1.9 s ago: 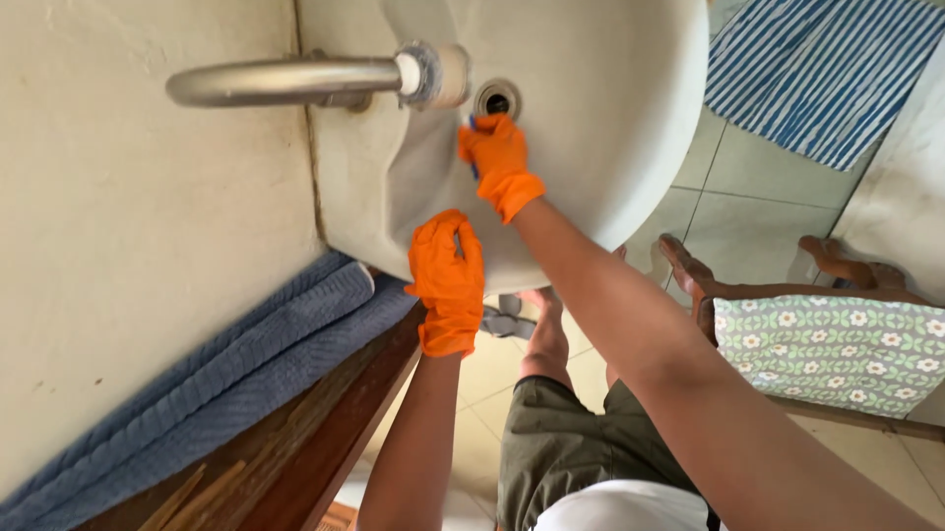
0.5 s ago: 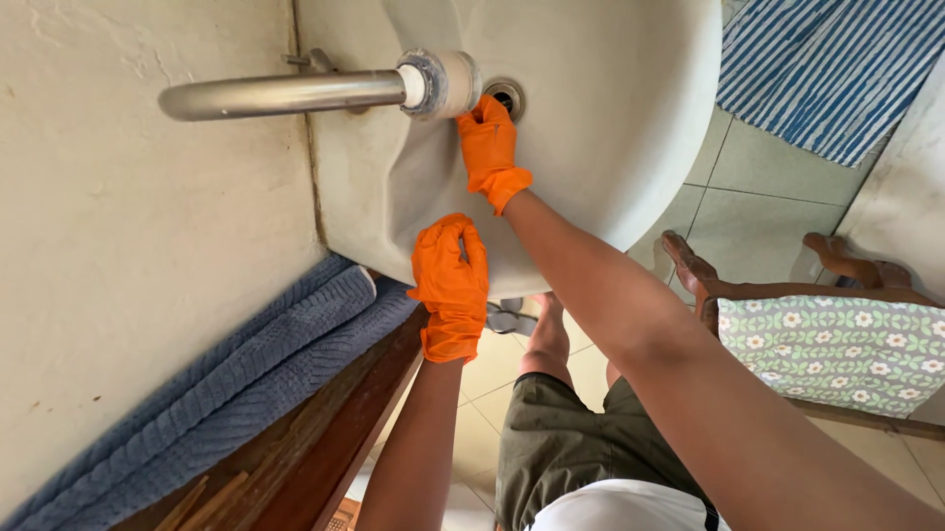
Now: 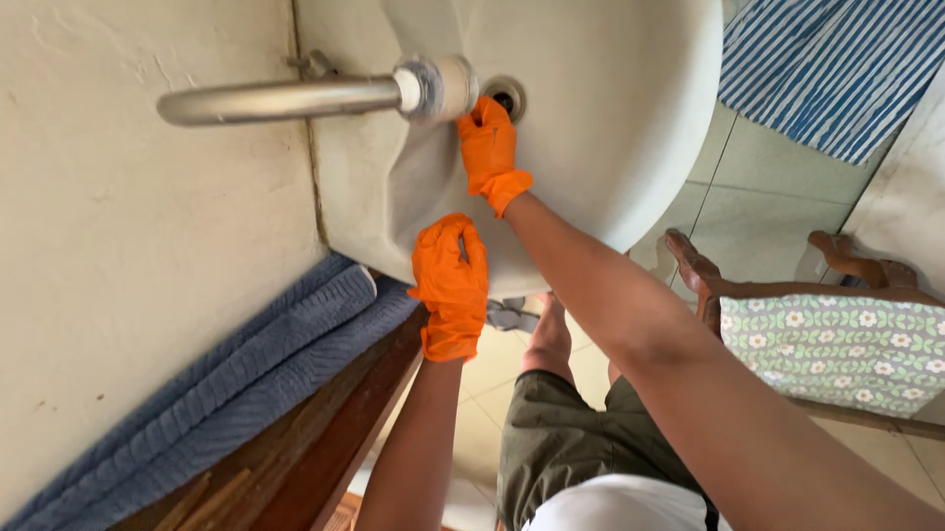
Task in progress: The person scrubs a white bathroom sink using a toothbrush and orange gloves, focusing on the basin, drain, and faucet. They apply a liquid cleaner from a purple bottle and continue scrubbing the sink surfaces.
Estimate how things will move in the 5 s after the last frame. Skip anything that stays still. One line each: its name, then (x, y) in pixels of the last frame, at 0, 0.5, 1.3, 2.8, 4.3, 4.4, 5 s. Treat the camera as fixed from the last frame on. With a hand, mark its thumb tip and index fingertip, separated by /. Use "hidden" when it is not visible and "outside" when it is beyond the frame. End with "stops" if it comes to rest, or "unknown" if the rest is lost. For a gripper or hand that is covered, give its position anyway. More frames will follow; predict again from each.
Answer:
blue and white toothbrush: hidden hidden hidden hidden (463, 137) (464, 128) (484, 120)
left hand: (462, 229)/(466, 225) (461, 229)/(466, 228) (463, 227)/(467, 224) (468, 231)/(472, 230) (482, 230)/(471, 225) (482, 233)/(472, 228) (471, 227)/(475, 223)
right hand: (463, 113)/(465, 123) (460, 112)/(467, 129) (456, 114)/(460, 122) (462, 116)/(462, 121) (466, 117)/(462, 120) (471, 114)/(466, 117) (486, 101)/(467, 104)

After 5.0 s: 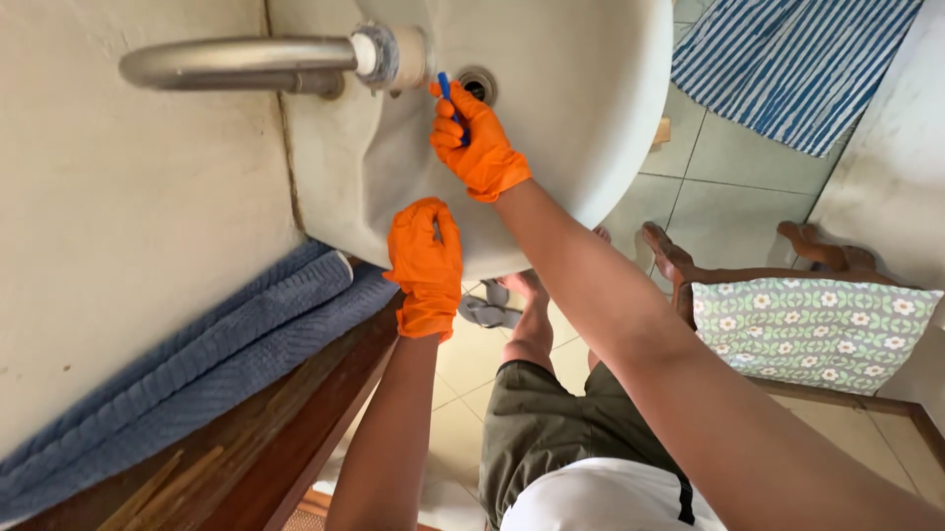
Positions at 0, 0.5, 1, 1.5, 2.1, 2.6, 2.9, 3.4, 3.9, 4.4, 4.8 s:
blue and white toothbrush: (452, 106) (428, 126) (426, 112) (494, 98) (534, 145) (427, 173) (390, 162) (383, 151) (413, 202) stops
left hand: (436, 213)/(441, 209) (438, 214)/(442, 215) (435, 213)/(440, 211) (433, 212)/(437, 208) (460, 207)/(458, 218) (496, 216)/(492, 228) (513, 217)/(507, 227) (515, 215)/(512, 212) (507, 253)/(501, 250) unknown
right hand: (453, 87)/(435, 90) (435, 114)/(435, 115) (436, 96)/(436, 100) (494, 87)/(478, 86) (544, 148)/(550, 130) (442, 157)/(437, 160) (403, 152)/(401, 158) (407, 154)/(370, 114) (643, 156)/(629, 106) (690, 105)/(698, 41) (716, 91)/(730, 20)

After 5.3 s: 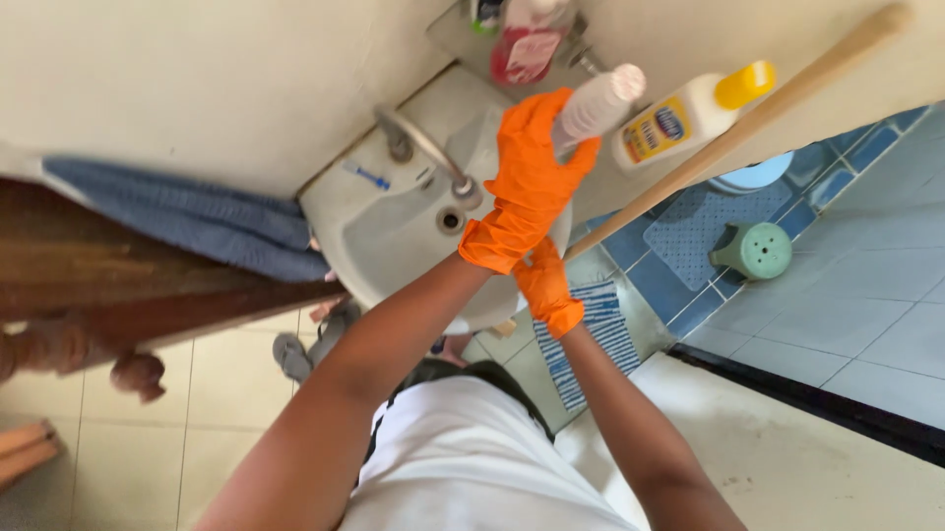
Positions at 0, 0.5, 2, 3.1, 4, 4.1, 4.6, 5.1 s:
clear bottle of purple cleaner: (591, 112) (456, 274) (337, 252) (409, 134) (360, 181) (333, 186) (310, 190) (365, 208)
left hand: (592, 135)/(570, 100) (485, 271)/(473, 228) (319, 271)/(321, 257) (335, 284)/(340, 261) (336, 280)/(342, 256) (338, 280)/(344, 257) (349, 279)/(344, 255) (352, 282)/(347, 259)
right hand: (513, 254)/(522, 241) (475, 287)/(489, 225) (394, 266)/(424, 228) (490, 161)/(505, 141) (425, 182)/(445, 173) (406, 184)/(419, 186) (379, 188)/(399, 196) (429, 219)/(455, 206)

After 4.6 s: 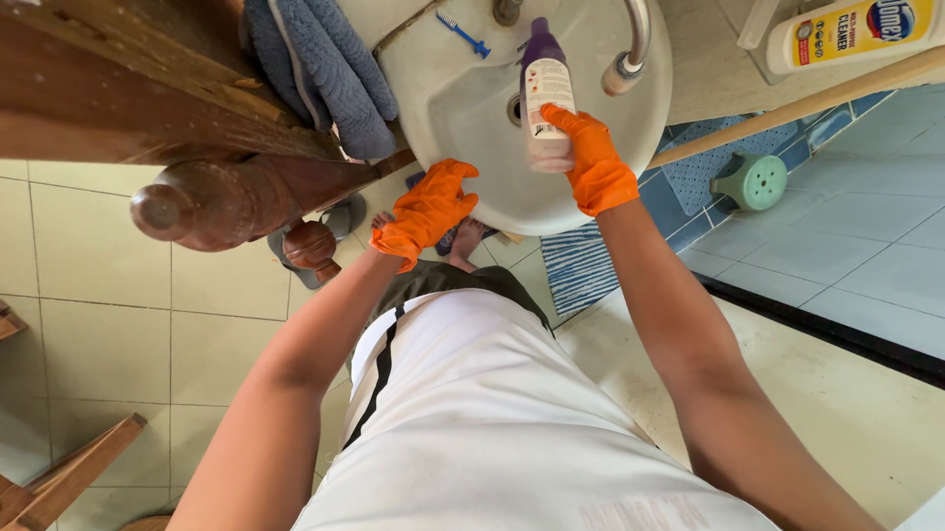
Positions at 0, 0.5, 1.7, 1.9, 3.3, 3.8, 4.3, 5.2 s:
clear bottle of purple cleaner: (546, 97) (584, 128) (657, 155) (608, 197) (616, 138) (557, 205) (633, 189) (833, 24)
left hand: (476, 199)/(473, 172) (475, 203)/(473, 177) (474, 203)/(474, 177) (466, 194)/(466, 176) (443, 205)/(455, 190) (454, 207)/(457, 194) (464, 210)/(467, 196) (478, 237)/(487, 224)
right hand: (540, 104)/(549, 115) (576, 146)/(596, 136) (643, 175)/(669, 170) (608, 209)/(623, 197) (617, 156)/(637, 150) (557, 230)/(570, 200) (591, 223)/(623, 199) (772, 47)/(812, 40)

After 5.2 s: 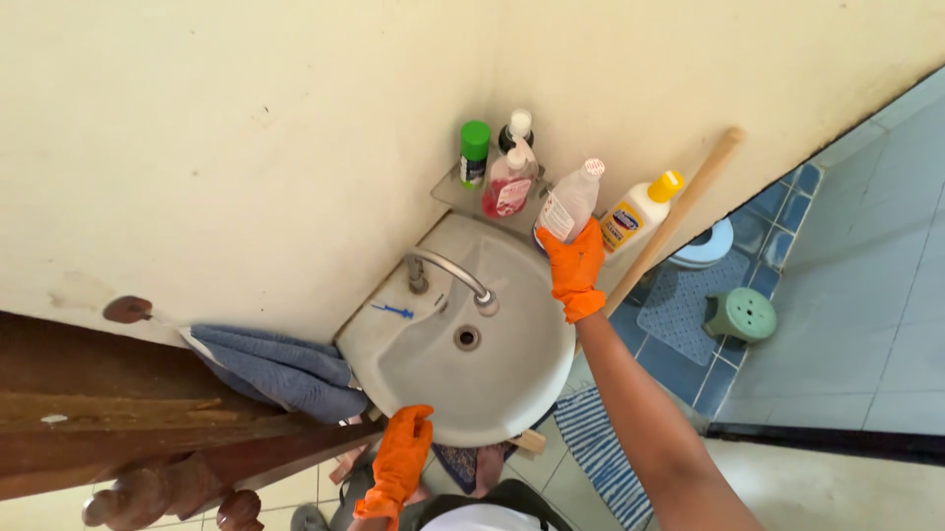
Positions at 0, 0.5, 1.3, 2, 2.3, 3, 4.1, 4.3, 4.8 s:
blue and white toothbrush: (393, 310) (393, 310) (393, 310) (371, 283) (383, 319) (469, 364) (483, 322) (469, 391) hidden
clear bottle of purple cleaner: (567, 207) (554, 189) (547, 170) (547, 170) (547, 170) (547, 170) (547, 170) (547, 170) hidden
left hand: (424, 425)/(430, 409) (427, 422)/(432, 406) (424, 422)/(425, 407) (393, 420)/(401, 406) (380, 408)/(388, 392) (377, 375)/(380, 370) (379, 384)/(378, 381) stops
right hand: (541, 230)/(567, 215) (530, 205)/(549, 216) (526, 221)/(566, 208) (379, 293)/(378, 274) (407, 334)/(390, 314) (476, 368)/(472, 366) (484, 328)/(485, 331) (484, 392)/(477, 389) (478, 392)/(474, 391)

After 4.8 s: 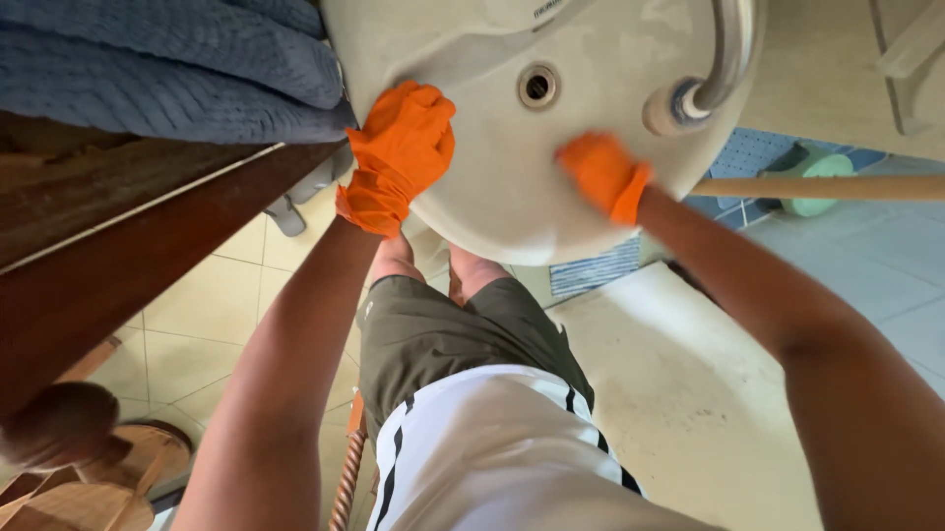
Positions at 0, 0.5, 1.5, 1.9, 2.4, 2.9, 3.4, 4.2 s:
left hand: (442, 125)/(436, 125) (444, 128)/(441, 121) (442, 123)/(444, 119) (436, 121)/(435, 123) (438, 119)/(444, 117) (435, 119)/(444, 115) (434, 112)/(445, 102) (437, 128)/(447, 114)
right hand: (564, 168)/(558, 165) (577, 179)/(575, 174) (516, 199)/(510, 189) (494, 191)/(488, 190) (488, 200)/(475, 182) (453, 172)/(450, 174) (465, 159)/(464, 156) (526, 224)/(524, 222)

